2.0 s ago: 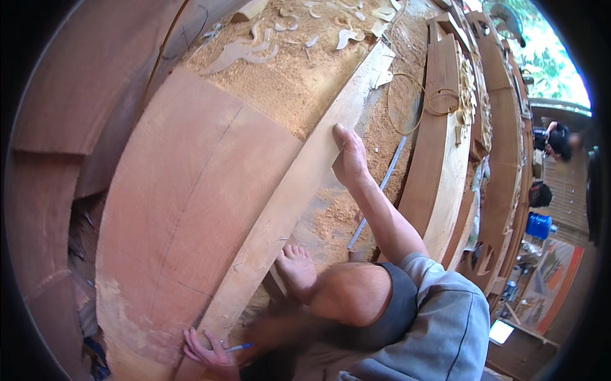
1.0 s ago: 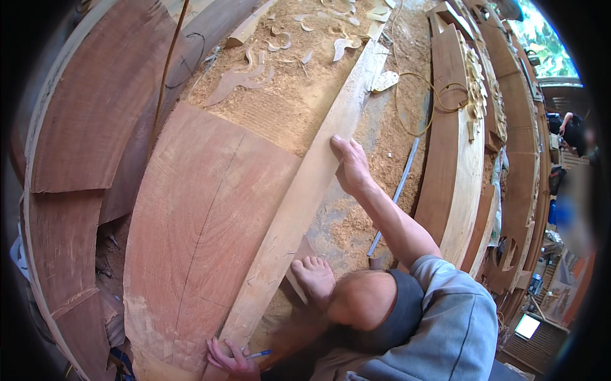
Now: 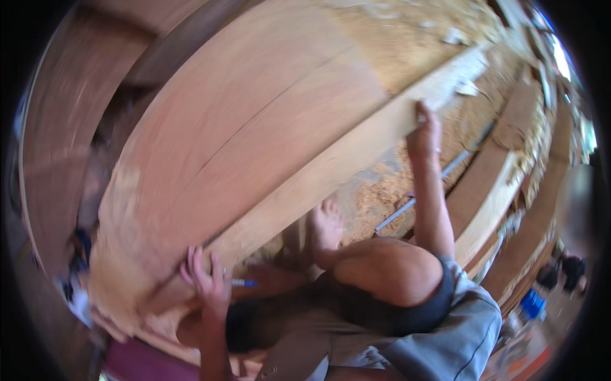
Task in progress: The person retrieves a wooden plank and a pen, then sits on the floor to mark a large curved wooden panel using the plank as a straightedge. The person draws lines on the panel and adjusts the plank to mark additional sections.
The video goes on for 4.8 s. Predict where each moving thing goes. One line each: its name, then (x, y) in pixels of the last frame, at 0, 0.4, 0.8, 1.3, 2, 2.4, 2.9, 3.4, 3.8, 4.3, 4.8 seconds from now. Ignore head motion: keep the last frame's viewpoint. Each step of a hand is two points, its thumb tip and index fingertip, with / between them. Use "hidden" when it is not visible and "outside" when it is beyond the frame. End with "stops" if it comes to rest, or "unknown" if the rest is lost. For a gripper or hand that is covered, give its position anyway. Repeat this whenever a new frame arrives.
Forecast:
long pale wooden plank: (327, 171) (290, 206) (291, 206) (364, 150) (365, 145) (357, 148) (321, 179) (305, 199) (299, 211) stops
blue and silver marker pen: (239, 283) (243, 284) (245, 284) (241, 287) (235, 288) (233, 287) (242, 288) (246, 307) (267, 232) (293, 162) (314, 155)
left hand: (226, 268)/(214, 253) (229, 269)/(220, 255) (233, 269)/(222, 256) (238, 273)/(216, 257) (234, 276)/(211, 260) (232, 275)/(210, 260) (239, 272)/(217, 257) (248, 282)/(224, 263) (281, 209)/(294, 202) (302, 205)/(292, 194) (292, 198)/(297, 200)
right hand: (421, 104)/(412, 99) (429, 98)/(422, 92) (431, 98)/(422, 92) (407, 109)/(406, 103) (407, 110)/(403, 109) (407, 107)/(402, 101) (405, 149)/(418, 133) (319, 212)/(317, 181) (318, 210)/(314, 189) (276, 178)/(279, 175) (306, 138)/(314, 146)

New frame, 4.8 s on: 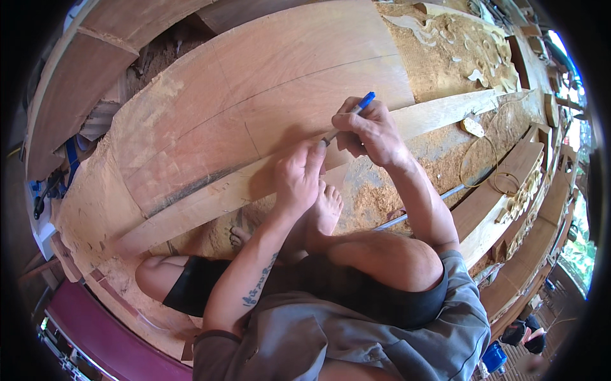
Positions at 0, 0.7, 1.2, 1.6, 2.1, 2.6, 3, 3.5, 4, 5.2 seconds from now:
long pale wooden plank: (329, 152) (332, 141) (372, 156) (292, 170) (278, 173) (341, 145) (366, 143) (376, 140) (346, 166) (343, 162)
blue and silver marker pen: (349, 116) (369, 142) (467, 127) (335, 126) (283, 137) (357, 108) (424, 95) (511, 106) (498, 135) (472, 103)
small blue pen cap: (324, 143) (334, 190) (326, 200) (343, 192) (346, 184) (336, 184) (328, 191) (319, 193) hidden hidden
left hand: (322, 144)/(320, 153) (335, 192)/(327, 180) (333, 203)/(317, 191) (342, 199)/(334, 190) (344, 195)/(336, 185) (337, 188)/(327, 179) (328, 191)/(319, 185) (323, 191)/(309, 188) (303, 211)/(286, 202) (287, 199)/(279, 190)
right hand: (347, 102)/(350, 112) (361, 154)/(354, 141) (486, 138)/(474, 111) (333, 133)/(327, 123) (279, 146)/(278, 142) (348, 112)/(349, 111) (416, 92)/(419, 96) (510, 99)/(508, 91) (491, 130)/(497, 125) (468, 101)/(467, 97)

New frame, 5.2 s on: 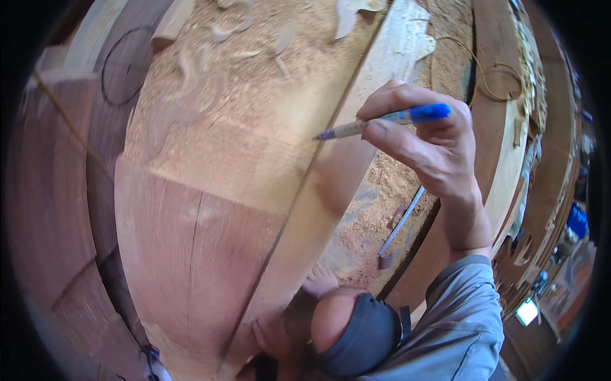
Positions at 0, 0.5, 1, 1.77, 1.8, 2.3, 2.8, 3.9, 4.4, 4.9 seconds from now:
blue and silver marker pen: (382, 122) (329, 150) (318, 146) (354, 91) (355, 92) (341, 107) (347, 93) (384, 26) (384, 26) (391, 11)
left hand: (280, 317)/(270, 317) (292, 319)/(283, 318) (293, 317)/(282, 315) (293, 320)/(281, 317) (293, 320)/(282, 318) (293, 316)/(282, 315) stops
right hand: (369, 130)/(365, 114) (317, 166)/(322, 153) (311, 162)/(317, 144) (338, 110)/(343, 100) (338, 109)/(343, 99) (331, 118)/(334, 108) (344, 101)/(341, 93) (371, 32)/(378, 26) (372, 32)/(375, 24) (384, 12)/(388, 9)

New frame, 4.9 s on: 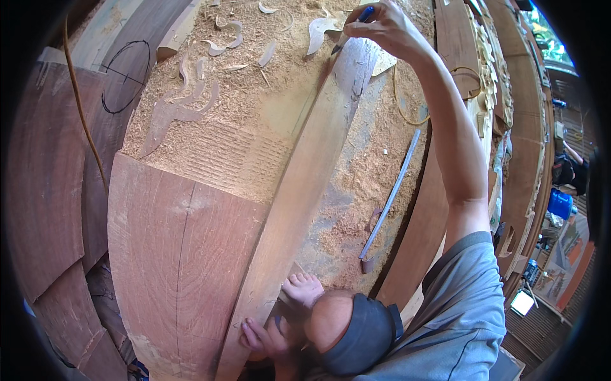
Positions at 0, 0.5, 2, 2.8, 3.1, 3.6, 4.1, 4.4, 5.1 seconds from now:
long pale wooden plank: (287, 222) (289, 220) (295, 219) (292, 216) (292, 215) (290, 219) (287, 224) (293, 222) (257, 271)
blue and silver marker pen: (353, 29) (352, 25) (337, 57) (336, 65) (322, 96) (310, 135) (294, 156) (326, 114) (253, 257)
left hand: (280, 319)/(267, 321) (280, 319)/(268, 321) (282, 318)/(276, 318) (283, 317)/(273, 316) (282, 315)/(272, 315) (281, 313)/(272, 315) (281, 314)/(271, 315) (284, 311)/(274, 313) (288, 301)/(273, 294)
right hand: (347, 30)/(351, 27) (346, 24)/(353, 18) (331, 56)/(337, 50) (324, 67)/(332, 59) (310, 99)/(314, 91) (300, 140)/(303, 129) (281, 164)/(289, 154) (313, 120)/(313, 106) (284, 264)/(254, 272)

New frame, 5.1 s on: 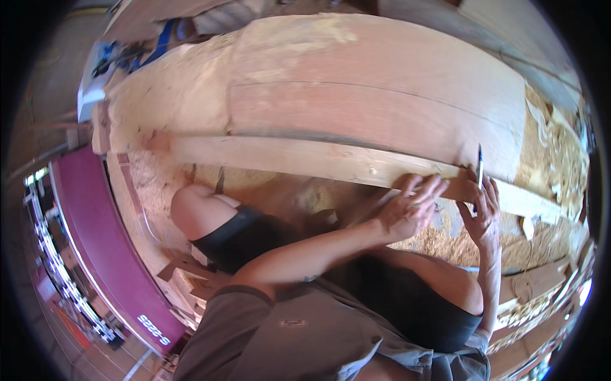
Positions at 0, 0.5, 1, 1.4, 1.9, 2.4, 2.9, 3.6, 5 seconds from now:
long pale wooden plank: (406, 173) (404, 170) (388, 162) (372, 139) (350, 121) (329, 73) (342, 54) (311, 45) (311, 45)
blue and silver marker pen: (478, 178) (489, 178) (491, 174) (486, 166) (486, 135) (471, 109) (454, 92) (436, 48) (267, 76)
small blue pen cap: (399, 202) (389, 195) (335, 146) (223, 164) (173, 175) (174, 136) (202, 130) (190, 180) hidden
short metal ruler: hidden (195, 177) (195, 177) (195, 177) (195, 177) (195, 177) (195, 177) (201, 167) (171, 139)
left hand: (435, 214)/(433, 197) (384, 202)/(378, 185) (336, 157)/(329, 148) (125, 173)/(126, 160) (171, 168)/(177, 168) (172, 134)/(164, 133) (199, 132)/(195, 125) (187, 175)/(195, 178) (171, 162)/(169, 153)
right hand: (464, 201)/(471, 180) (475, 204)/(480, 182) (478, 200)/(483, 176) (469, 193)/(475, 167) (464, 174)/(469, 151) (443, 150)/(452, 116) (435, 120)/(440, 91) (411, 68)/(415, 36) (269, 57)/(248, 47)

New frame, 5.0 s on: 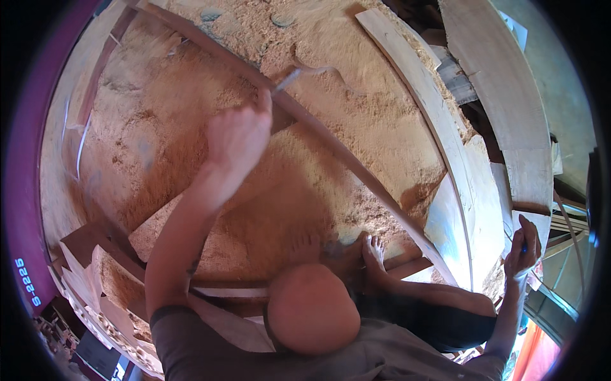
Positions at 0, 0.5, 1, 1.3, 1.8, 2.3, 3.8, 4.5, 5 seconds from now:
blue and silver marker pen: (524, 246) (518, 232) (509, 212) (428, 143) (351, 76) (327, 77) (341, 80) (523, 231) (476, 261)
small blue pen cap: hidden hidden hidden hidden hidden hidden hidden (456, 177) (474, 260)
short metal ruler: (282, 84) (299, 125) (278, 89) (276, 89) (273, 91) (273, 91) (206, 146) hidden hidden
left hand: (254, 114)/(258, 97) (278, 145)/(281, 131) (260, 107)/(264, 95) (261, 104)/(264, 95) (258, 106)/(263, 95) (257, 108)/(261, 95) (205, 159)/(201, 152) (461, 196)/(462, 168) (474, 270)/(474, 259)
right hand: (523, 231)/(524, 216) (526, 222)/(527, 209) (491, 192)/(492, 174) (490, 116)/(417, 104) (331, 75)/(331, 70) (315, 79)/(320, 69) (331, 85)/(330, 77) (518, 229)/(520, 219) (474, 265)/(479, 268)

